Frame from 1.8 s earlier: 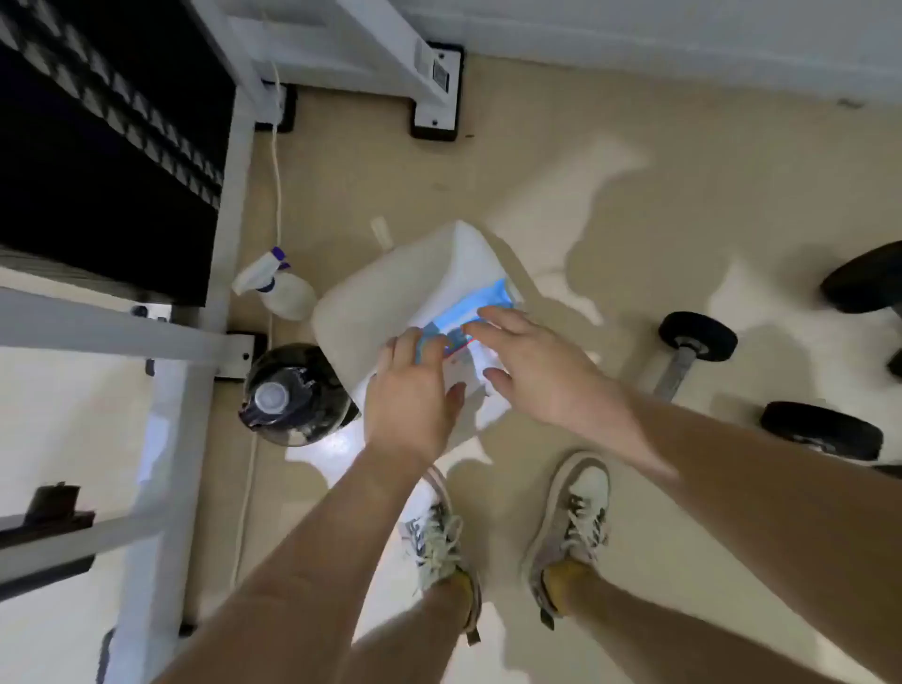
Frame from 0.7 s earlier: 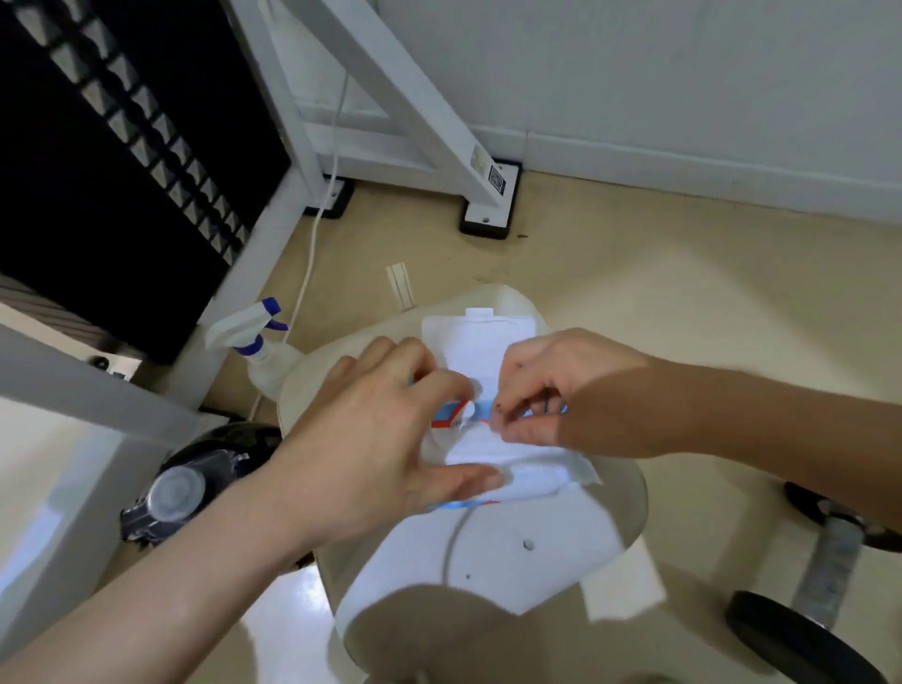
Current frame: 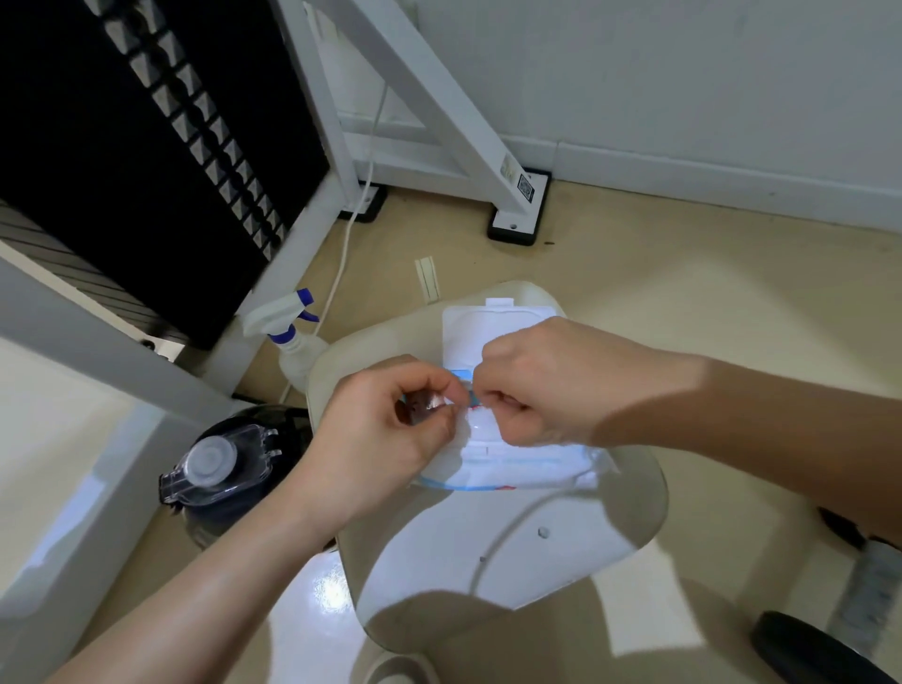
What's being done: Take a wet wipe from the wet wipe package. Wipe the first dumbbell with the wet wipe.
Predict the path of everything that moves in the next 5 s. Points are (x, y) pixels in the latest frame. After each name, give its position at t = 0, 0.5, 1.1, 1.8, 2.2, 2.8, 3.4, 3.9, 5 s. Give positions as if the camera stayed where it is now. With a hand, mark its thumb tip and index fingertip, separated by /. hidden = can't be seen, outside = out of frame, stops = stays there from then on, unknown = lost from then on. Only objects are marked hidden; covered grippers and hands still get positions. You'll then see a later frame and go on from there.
blue and white wet wipe package: (507, 441) (516, 429) (514, 424) (515, 426) (510, 407) stops
white wet wipe: (474, 403) (513, 346) (596, 262) (577, 403) (595, 272) outside outside outside (876, 587)
left hand: (455, 410)/(470, 406) (501, 387)/(469, 403) (449, 371)/(457, 342) (516, 464)/(504, 461) (593, 271)/(559, 250) outside outside outside outside/(886, 632)
right hand: (516, 403)/(523, 409) (524, 307)/(515, 321) (589, 222)/(569, 251) (541, 364)/(580, 393) (590, 241)/(545, 263) outside outside outside (880, 594)/(875, 594)

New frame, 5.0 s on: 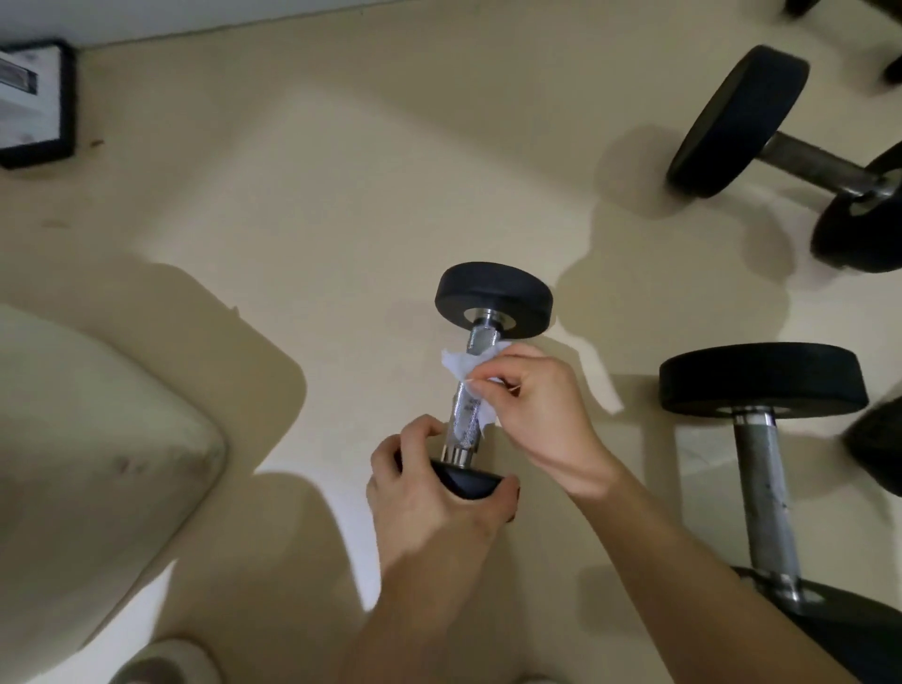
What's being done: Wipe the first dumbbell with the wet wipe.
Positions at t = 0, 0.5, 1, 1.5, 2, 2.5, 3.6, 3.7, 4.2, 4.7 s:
white wet wipe: (472, 374) (464, 384) (422, 353) (388, 398) (389, 326) (363, 313) (381, 315) (376, 314) (411, 357) (408, 317)
small black dumbbell with chrome handle: (471, 395) (481, 387) (417, 386) (421, 395) (399, 362) (381, 336) (382, 345) (379, 342) (391, 347) (396, 358)
left hand: (516, 485)/(453, 422) (441, 522)/(468, 508) (311, 480)/(349, 475) (363, 518)/(330, 400) (321, 411)/(300, 338) (328, 420)/(315, 317) (344, 451)/(308, 316) (338, 448)/(320, 320) (362, 448)/(331, 392) (390, 442)/(371, 426)
right hand: (478, 378)/(471, 382) (494, 398)/(461, 401) (446, 367)/(428, 363) (388, 426)/(371, 413) (425, 353)/(399, 331) (391, 328)/(374, 327) (420, 310)/(407, 313) (402, 311)/(396, 307) (435, 350)/(423, 347) (410, 309)/(405, 318)

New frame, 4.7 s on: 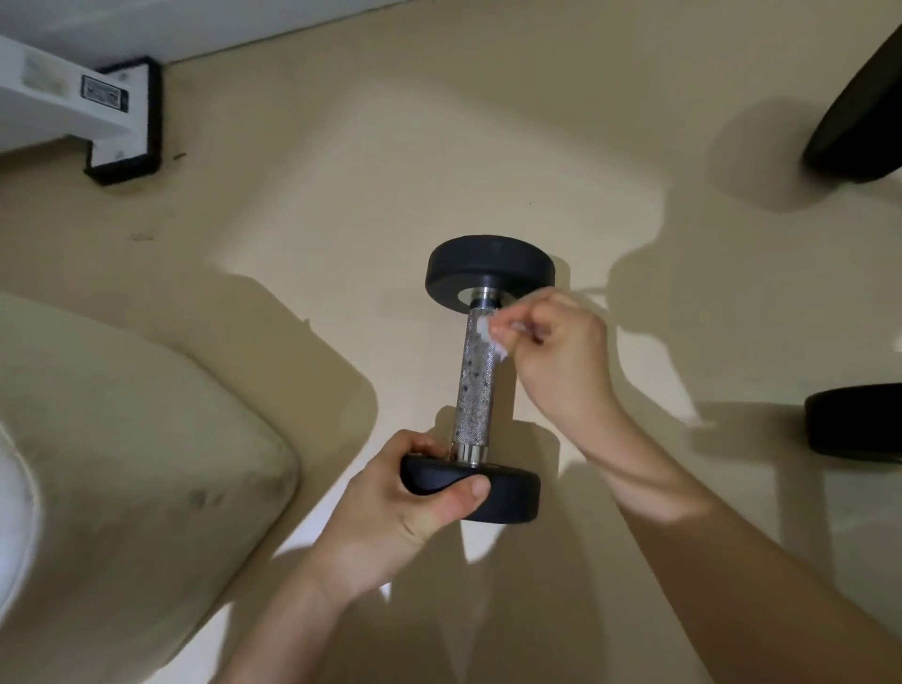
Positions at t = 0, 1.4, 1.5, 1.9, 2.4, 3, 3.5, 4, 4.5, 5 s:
white wet wipe: (493, 336) (461, 393) (456, 382) (462, 338) (374, 417) (415, 376) (476, 336) (587, 393) (578, 385) (603, 401)
small black dumbbell with chrome handle: (478, 381) (472, 370) (469, 371) (446, 383) (351, 364) (385, 365) (475, 392) (613, 393) (618, 436) (673, 473)
left hand: (482, 489)/(453, 460) (469, 556)/(524, 468) (461, 565)/(521, 469) (473, 550)/(499, 479) (366, 459)/(349, 440) (455, 520)/(434, 449) (497, 512)/(438, 434) (589, 524)/(629, 468) (510, 519)/(525, 527) (581, 591)/(539, 442)
right hand: (496, 327)/(491, 337) (484, 396)/(478, 403) (478, 380)/(472, 383) (483, 334)/(475, 334) (396, 411)/(386, 417) (445, 375)/(428, 377) (524, 341)/(505, 341) (615, 402)/(605, 412) (606, 399)/(596, 405) (638, 420)/(607, 406)

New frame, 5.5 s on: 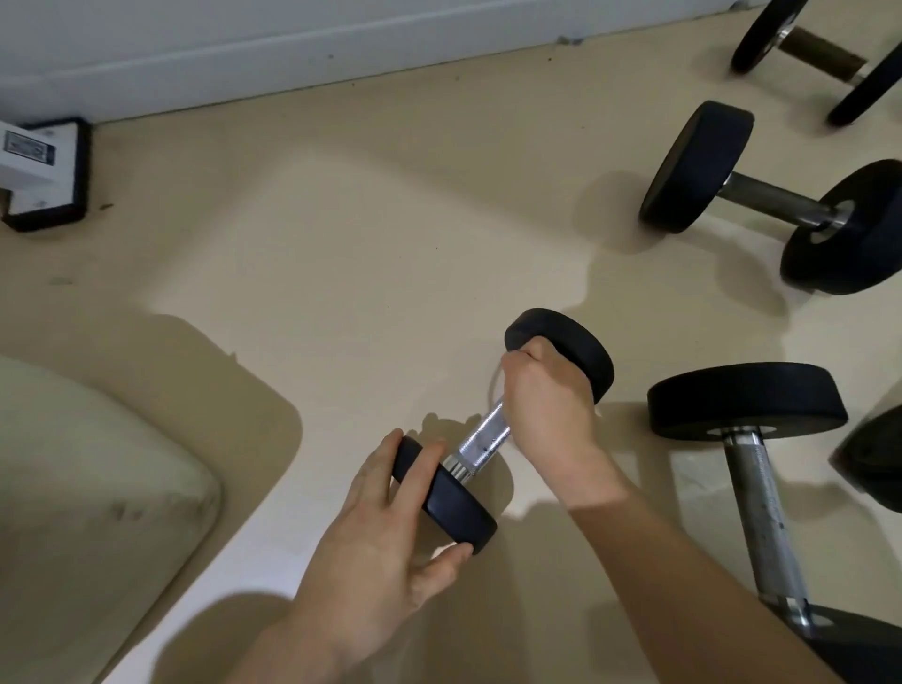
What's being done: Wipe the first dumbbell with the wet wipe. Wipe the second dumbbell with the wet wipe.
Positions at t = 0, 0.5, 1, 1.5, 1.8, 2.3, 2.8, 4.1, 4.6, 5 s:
white wet wipe: (501, 399) (508, 393) (515, 359) (422, 352) (377, 328) (318, 299) (592, 437) (601, 497) (564, 491) (525, 521)
small black dumbbell with chrome handle: (496, 426) (505, 431) (485, 402) (434, 355) (395, 317) (349, 281) (337, 275) stops
larger black dumbbell with steel handle: (765, 525) (765, 525) (765, 525) (765, 525) (765, 525) (765, 525) (765, 525) (564, 523) (582, 525) (576, 524)
left hand: (470, 559)/(444, 443) (475, 581)/(453, 477) (464, 545)/(459, 444) (412, 457)/(397, 375) (380, 422)/(344, 339) (332, 364)/(290, 274) (579, 537)/(595, 470) (443, 561)/(452, 591) outside/(551, 594) (518, 578)/(537, 518)
right hand: (525, 380)/(512, 374) (540, 425)/(509, 396) (551, 388)/(528, 369) (448, 360)/(440, 355) (367, 344)/(362, 343) (331, 296)/(326, 294) (584, 377)/(587, 395) (626, 488)/(608, 477) (580, 510)/(563, 502) (535, 527)/(524, 534)

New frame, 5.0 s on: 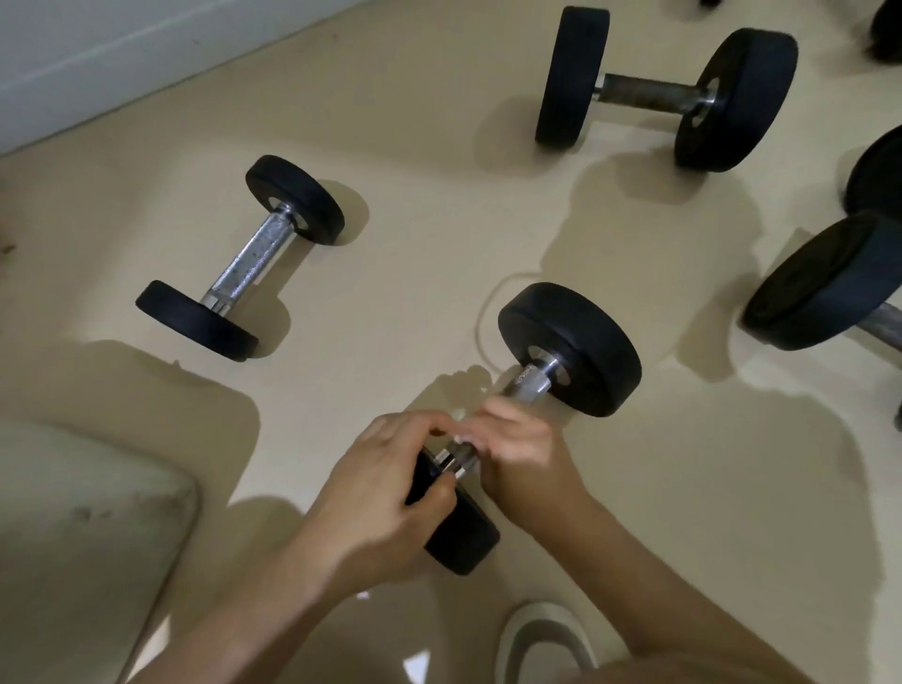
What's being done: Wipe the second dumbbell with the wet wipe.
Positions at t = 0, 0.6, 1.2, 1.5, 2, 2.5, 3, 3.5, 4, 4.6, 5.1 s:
white wet wipe: (462, 434) (485, 419) (454, 435) (462, 417) (501, 400) (500, 412) (482, 374) (471, 390) (493, 363) (512, 397) (489, 390)
larger black dumbbell with steel handle: (493, 420) (497, 418) (497, 418) (499, 419) (505, 435) (495, 413) (479, 401) (493, 410) (485, 406) (510, 435) (517, 434)
left hand: (447, 475)/(460, 425) (462, 382)/(461, 399) (443, 408)/(446, 414) (448, 438)/(442, 411) (466, 467)/(451, 440) (469, 383)/(475, 368) (440, 427)/(435, 407) (460, 467)/(443, 439) (452, 452)/(431, 423) (504, 542)/(472, 455) (499, 549)/(464, 463)
right hand: (470, 436)/(465, 446) (510, 429)/(501, 427) (473, 448)/(458, 439) (471, 449)/(467, 453) (524, 409)/(513, 407) (534, 418)/(527, 409) (499, 384)/(481, 382) (487, 400)/(483, 405) (515, 389)/(488, 371) (534, 410)/(507, 404) (490, 463)/(472, 471)

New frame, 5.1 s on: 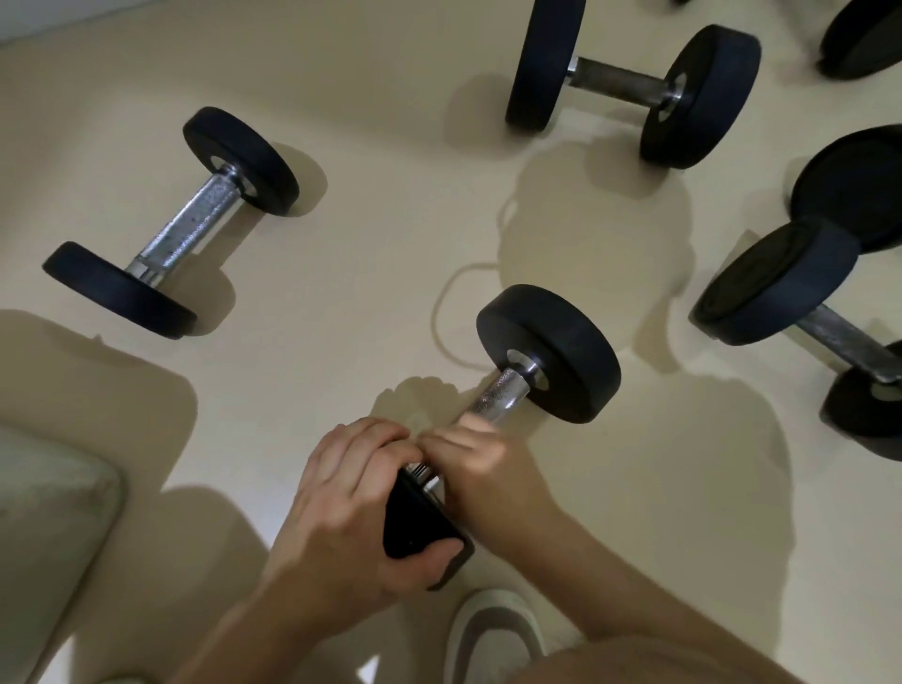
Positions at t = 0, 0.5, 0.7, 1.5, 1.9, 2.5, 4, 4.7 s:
white wet wipe: (450, 378) (426, 370) (412, 346) (314, 284) (347, 226) (348, 249) (237, 273) (237, 303)
larger black dumbbell with steel handle: (476, 423) (441, 391) (426, 373) (355, 282) (333, 270) (362, 289) (244, 285) (236, 271)
left hand: (454, 541)/(420, 453) (373, 435)/(376, 391) (386, 462)/(372, 392) (277, 382)/(280, 279) (221, 410)/(265, 298) (325, 391)/(353, 355) (183, 447)/(198, 325) (226, 363)/(170, 321)
right hand: (448, 453)/(429, 461) (446, 374)/(428, 374) (471, 350)/(439, 341) (363, 310)/(327, 293) (350, 259)/(337, 253) (383, 252)/(368, 245) (254, 290)/(237, 289) (260, 304)/(248, 311)

